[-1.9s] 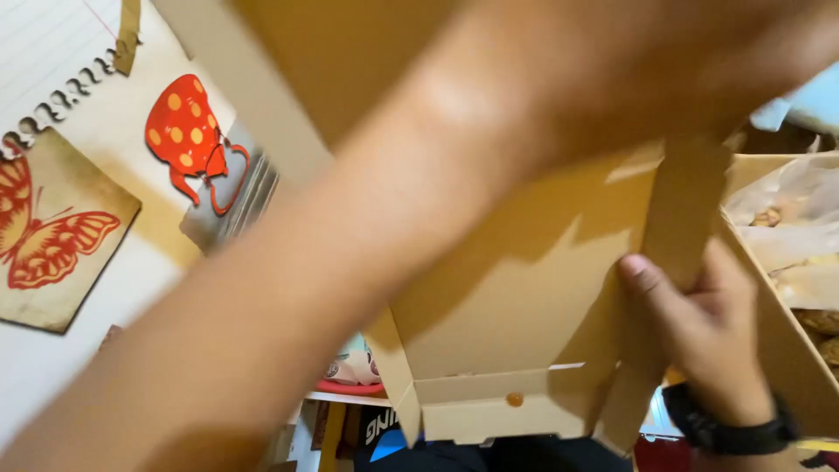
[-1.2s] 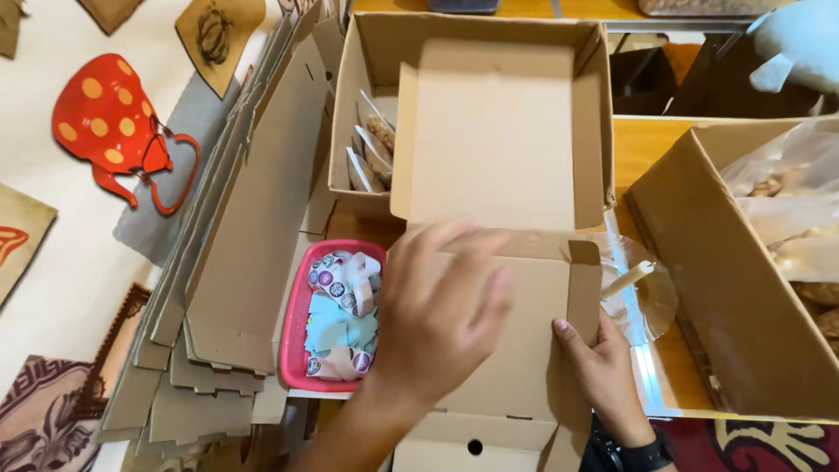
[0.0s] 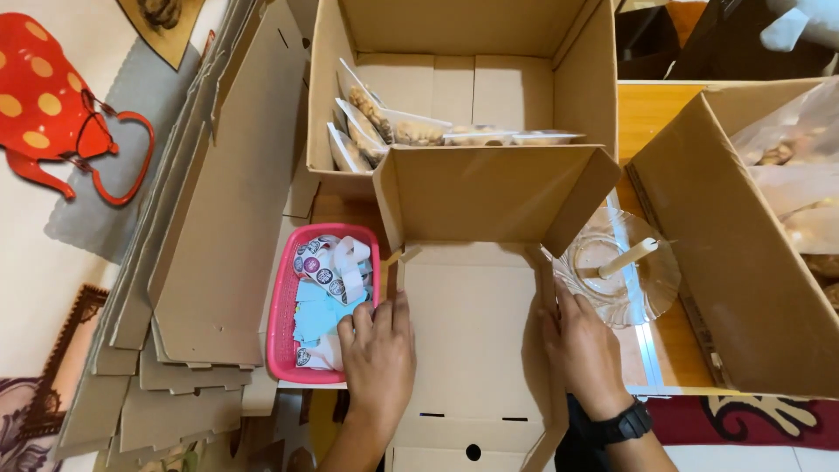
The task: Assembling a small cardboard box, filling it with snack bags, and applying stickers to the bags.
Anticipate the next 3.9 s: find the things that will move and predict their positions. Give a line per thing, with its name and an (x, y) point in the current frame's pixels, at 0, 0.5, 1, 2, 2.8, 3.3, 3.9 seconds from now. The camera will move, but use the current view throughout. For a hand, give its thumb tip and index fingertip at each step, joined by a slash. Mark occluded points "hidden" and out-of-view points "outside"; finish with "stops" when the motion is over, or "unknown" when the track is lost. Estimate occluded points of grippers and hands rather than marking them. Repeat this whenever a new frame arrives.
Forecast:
left hand: (400, 326)/(398, 293) (354, 432)/(369, 417) (363, 459)/(389, 430) (381, 432)/(391, 412) outside/(402, 440) (403, 440)/(420, 419) (411, 411)/(395, 369)
right hand: (546, 313)/(558, 278) (602, 402)/(576, 369) (561, 433)/(549, 414) (538, 435)/(546, 391) (550, 417)/(540, 398) outside/(529, 412) (541, 427)/(543, 384)

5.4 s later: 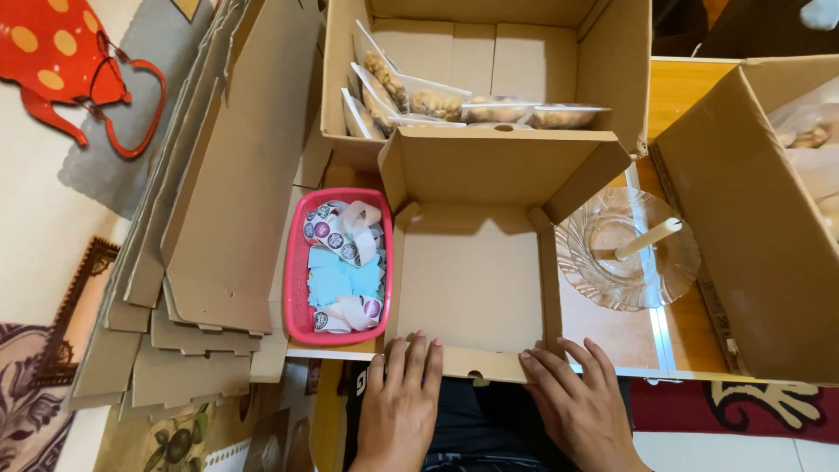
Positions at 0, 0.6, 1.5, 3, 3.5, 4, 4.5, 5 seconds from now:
left hand: (427, 378)/(437, 339) (421, 368)/(442, 345) (423, 371)/(438, 370) (418, 386)/(392, 351) (413, 378)/(404, 364) (468, 391)/(461, 367) (463, 382)/(448, 366) (445, 366)/(444, 367)
right hand: (530, 377)/(524, 356) (523, 379)/(503, 348) (512, 376)/(513, 362) (535, 392)/(576, 335) (540, 387)/(567, 338) (503, 382)/(515, 372) (495, 375)/(517, 373) (497, 374)/(515, 371)

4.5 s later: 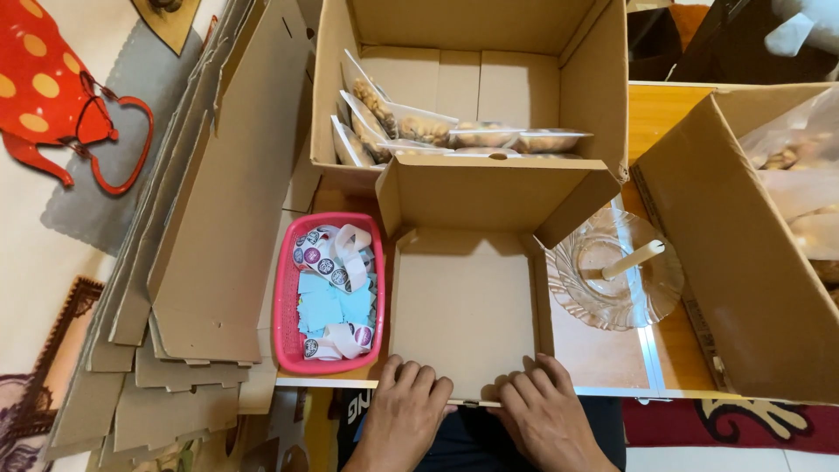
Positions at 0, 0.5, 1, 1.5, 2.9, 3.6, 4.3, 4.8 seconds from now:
clear snack bag with blue label: (551, 140) (551, 140) (551, 140) (549, 130) (687, 31) (508, 333) (498, 357) (510, 355)
left hand: (454, 407)/(439, 392) (436, 391)/(436, 393) (480, 352)/(483, 343) (513, 381)/(503, 351) (515, 351)/(514, 328) (525, 373)/(507, 346) (514, 370)/(463, 322) (547, 409)/(538, 330)
right hand: (487, 400)/(508, 397) (488, 398)/(507, 395) (600, 272)/(608, 271) (574, 115)/(562, 109) (781, 4)/outside (563, 337)/(537, 298) (515, 436)/(568, 337) (513, 417)/(566, 338)

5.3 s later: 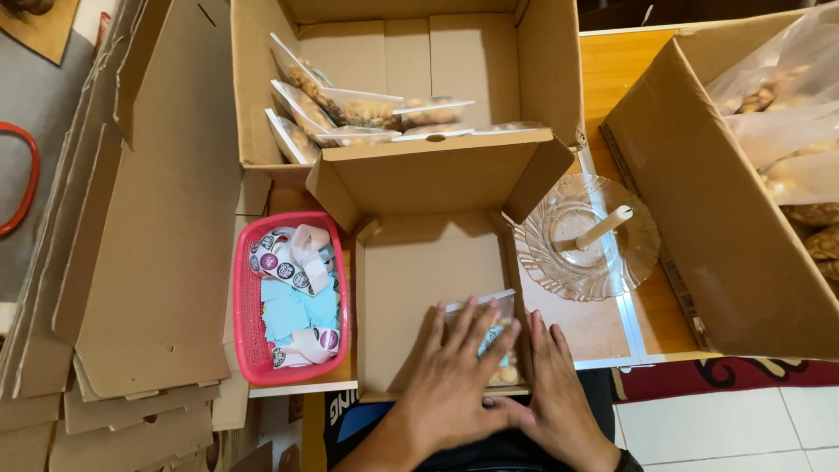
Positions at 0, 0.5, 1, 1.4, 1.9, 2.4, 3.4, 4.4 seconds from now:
strip of round stickers: (307, 347) (307, 347) (307, 347) (307, 347) (307, 347) (307, 347) (307, 347) (324, 338)
curled strip of round stickers: (291, 260) (291, 260) (291, 260) (291, 260) (291, 260) (291, 260) (274, 270) (284, 265)
left hand: (533, 416)/(511, 314) (452, 322)/(443, 293) (471, 323)/(477, 310) (482, 342)/(474, 339) (380, 375)/(376, 373) (275, 393)/(280, 378) (263, 355)/(276, 333) (303, 360)/(295, 340)
right hand: (491, 398)/(535, 316) (491, 397)/(494, 334) (497, 395)/(494, 338) (482, 412)/(491, 342) (398, 359)/(405, 347) (314, 340)/(324, 317) (304, 314)/(298, 309) (308, 303)/(299, 282)

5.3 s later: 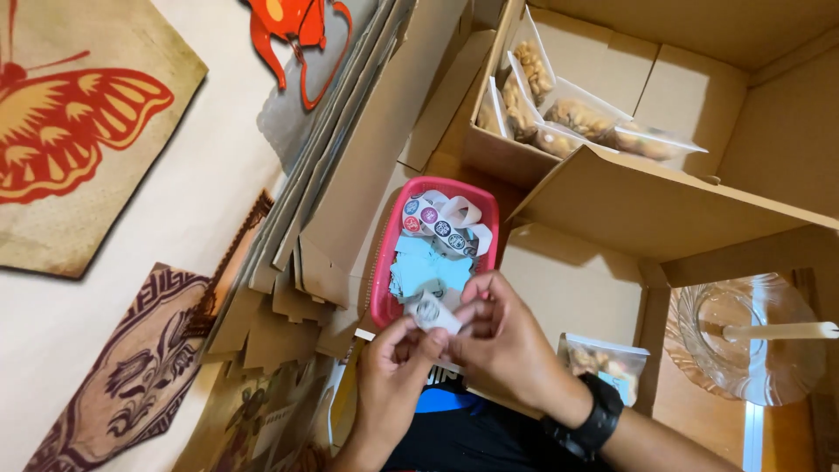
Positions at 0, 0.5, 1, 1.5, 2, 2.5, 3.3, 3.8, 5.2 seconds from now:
strip of round stickers: (433, 312) (446, 336) (427, 347) (427, 349) (429, 345) (427, 329) stops
round black sticker: hidden (452, 363) (429, 390) (435, 406) (486, 389) (552, 434) (650, 427) (623, 415) (628, 365)
left hand: (436, 329)/(443, 330) (455, 382)/(439, 347) (429, 409)/(432, 403) (431, 422)/(437, 418) (414, 407)/(392, 366) (526, 421)/(533, 442) (615, 413)/(613, 404) (626, 410)/(623, 406) (627, 397)/(622, 357)
right hand: (439, 339)/(459, 307) (458, 370)/(458, 327) (436, 411)/(433, 386) (445, 418)/(437, 402) (500, 393)/(495, 379) (560, 439)/(582, 452) (647, 434)/(641, 413) (640, 420)/(636, 408) (658, 369)/(646, 373)

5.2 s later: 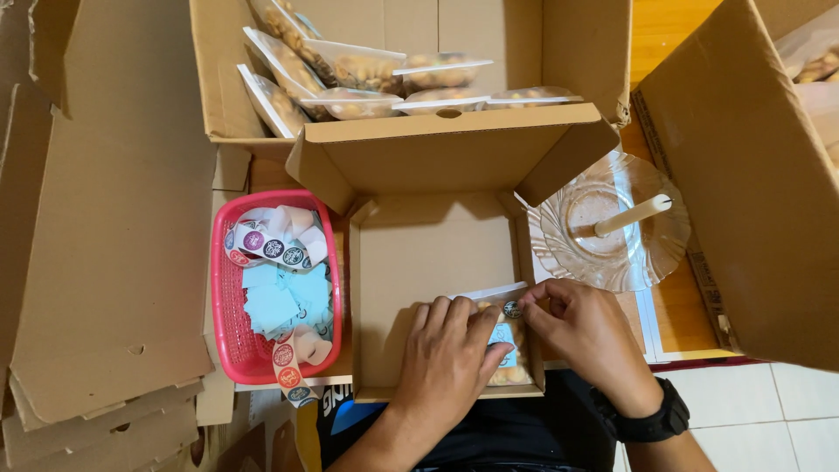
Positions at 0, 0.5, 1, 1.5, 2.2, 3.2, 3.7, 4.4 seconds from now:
clear snack bag with blue label: (531, 97) (531, 97) (531, 97) (531, 97) (531, 97) (516, 91) (509, 98) outside
left hand: (510, 347)/(492, 311) (509, 346)/(501, 313) (508, 343)/(502, 311) (506, 344)/(503, 318) (488, 341)/(488, 330) unknown
right hand: (532, 307)/(524, 314) (525, 312)/(525, 317) (537, 314)/(516, 294) (538, 336)/(517, 310) (586, 289)/(585, 281) (531, 115)/(541, 94) (535, 104)/(551, 91) outside

